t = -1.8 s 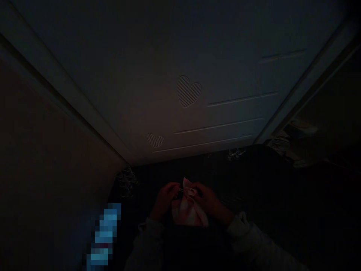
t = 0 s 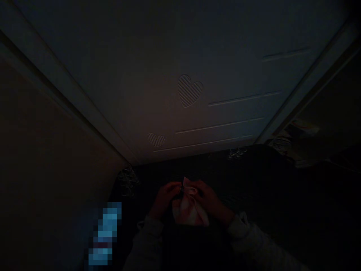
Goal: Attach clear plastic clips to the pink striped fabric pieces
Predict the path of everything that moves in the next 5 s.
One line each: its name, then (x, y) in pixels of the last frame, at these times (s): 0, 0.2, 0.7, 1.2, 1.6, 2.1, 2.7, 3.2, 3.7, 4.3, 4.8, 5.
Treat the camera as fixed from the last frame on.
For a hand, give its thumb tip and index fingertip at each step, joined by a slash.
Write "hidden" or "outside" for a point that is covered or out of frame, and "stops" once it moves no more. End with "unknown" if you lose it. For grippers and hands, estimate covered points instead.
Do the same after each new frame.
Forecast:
right hand: (190, 192)/(185, 187) (190, 192)/(184, 190) (190, 191)/(183, 190) (190, 191)/(185, 189) (190, 191)/(184, 191) (191, 191)/(184, 190) (191, 191)/(183, 190) (191, 195)/(181, 190) (190, 196)/(180, 191) (190, 194)/(192, 195) (190, 193)/(188, 192) (190, 194)/(187, 192)

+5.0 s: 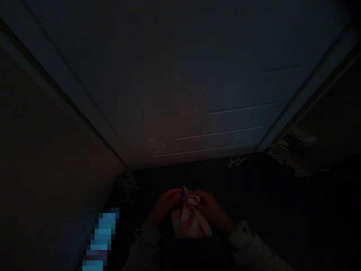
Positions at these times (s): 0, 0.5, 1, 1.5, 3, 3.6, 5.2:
pink and white striped cloth: (190, 216) (190, 216) (190, 216) (190, 214) (188, 224) (194, 270) (197, 192)
left hand: (181, 192)/(182, 192) (180, 192)/(182, 191) (181, 192)/(183, 192) (181, 191)/(182, 192) (183, 198)/(184, 196) (184, 232)/(186, 228) (176, 174)/(178, 184)
right hand: (190, 201)/(187, 200) (191, 197)/(187, 200) (188, 200)/(184, 197) (191, 196)/(194, 198) (185, 211)/(183, 205) (190, 248)/(186, 237) (191, 191)/(184, 180)

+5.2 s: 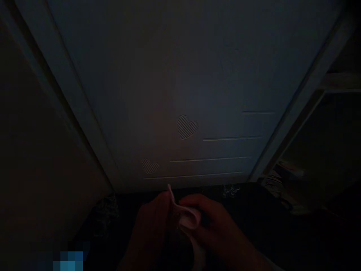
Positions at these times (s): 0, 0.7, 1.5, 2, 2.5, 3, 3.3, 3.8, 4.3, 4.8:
pink and white striped cloth: (186, 226) (177, 232) (186, 242) (188, 239) (189, 248) (187, 249) (187, 254) (190, 263) (192, 254) (191, 260)
clear plastic clip: hidden hidden (171, 210) (171, 217) (168, 221) (170, 226) (169, 228) (171, 242) (171, 224) (171, 233)
left hand: (166, 201)/(168, 213) (162, 197)/(168, 218) (159, 207)/(172, 197) (166, 221)/(170, 208) (170, 224)/(175, 208) (177, 233)/(172, 216) (175, 231)/(171, 219) (164, 257)/(170, 230) (152, 228)/(157, 201) (173, 237)/(175, 222)
right hand: (180, 224)/(174, 209) (183, 229)/(163, 220) (191, 222)/(177, 220) (192, 228)/(178, 230) (198, 240)/(178, 237) (195, 234)/(183, 236) (201, 236)/(191, 236) (186, 246)/(184, 240) (188, 234)/(190, 229) (188, 245)/(188, 238)

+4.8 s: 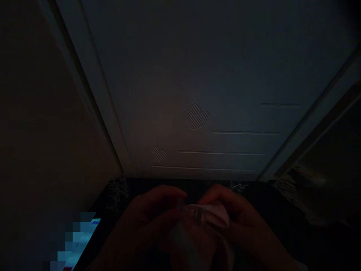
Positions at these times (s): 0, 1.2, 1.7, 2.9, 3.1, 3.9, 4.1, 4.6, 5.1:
pink and white striped cloth: (201, 233) (206, 238) (186, 214) (204, 208) (207, 208) (193, 219) (196, 223) (191, 222) (195, 198)
clear plastic clip: (182, 207) (180, 224) (157, 202) (177, 199) (181, 198) (180, 200) (180, 205) (179, 204) (181, 207)
left hand: (184, 211)/(186, 198) (190, 242)/(184, 226) (163, 203)/(162, 201) (180, 208)/(179, 195) (183, 204)/(186, 193) (184, 203)/(191, 194) (177, 207)/(189, 202) (174, 203)/(186, 198) (175, 206)/(193, 202)
right hand: (199, 219)/(198, 215) (198, 237)/(193, 222) (193, 225)/(199, 198) (222, 186)/(211, 191) (223, 186)/(212, 188) (200, 207)/(186, 201) (200, 227)/(187, 202) (204, 217)/(186, 203) (202, 201)/(187, 198)

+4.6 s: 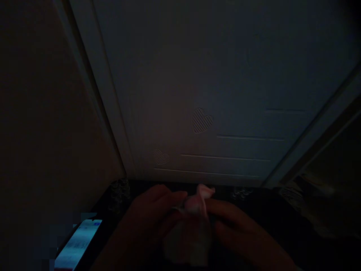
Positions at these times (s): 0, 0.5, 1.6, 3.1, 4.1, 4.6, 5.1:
pink and white striped cloth: (195, 226) (199, 202) (197, 229) (195, 227) (197, 231) stops
clear plastic clip: (182, 207) (184, 211) (181, 207) (189, 206) (186, 206) stops
left hand: (177, 206)/(190, 201) (178, 209)/(196, 206) (179, 213)/(187, 203) (185, 207)/(198, 199) (184, 202)/(195, 197) (185, 196)/(195, 193) (187, 197)/(192, 193)
right hand: (208, 222)/(189, 207) (206, 205)/(191, 202) (200, 225)/(184, 217) (197, 225)/(189, 208) (197, 221)/(191, 200) (201, 221)/(194, 198) (202, 221)/(192, 199)

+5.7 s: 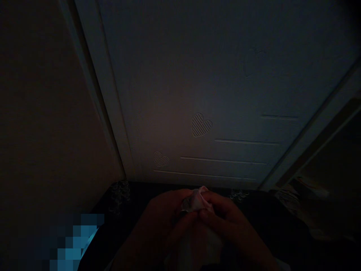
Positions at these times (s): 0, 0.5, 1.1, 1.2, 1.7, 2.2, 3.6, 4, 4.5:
pink and white striped cloth: (198, 230) (200, 229) (200, 225) (200, 225) (200, 225) (200, 220) (194, 223) (200, 229) (203, 229)
clear plastic clip: (187, 205) (188, 204) (188, 203) (188, 203) (188, 201) (192, 196) (185, 200) (186, 204) (188, 206)
left hand: (190, 209)/(198, 196) (190, 212)/(195, 195) (189, 212)/(194, 192) (189, 212)/(194, 194) (189, 209)/(191, 193) (188, 211)/(185, 204) (187, 206)/(183, 205) (187, 205)/(182, 208) (186, 201)/(184, 204)
right hand: (196, 212)/(190, 213) (195, 209)/(189, 204) (197, 209)/(195, 205) (196, 209)/(199, 209) (196, 204)/(194, 203) (202, 196)/(199, 196) (188, 212)/(186, 196) (188, 213)/(184, 203) (187, 220)/(189, 205)

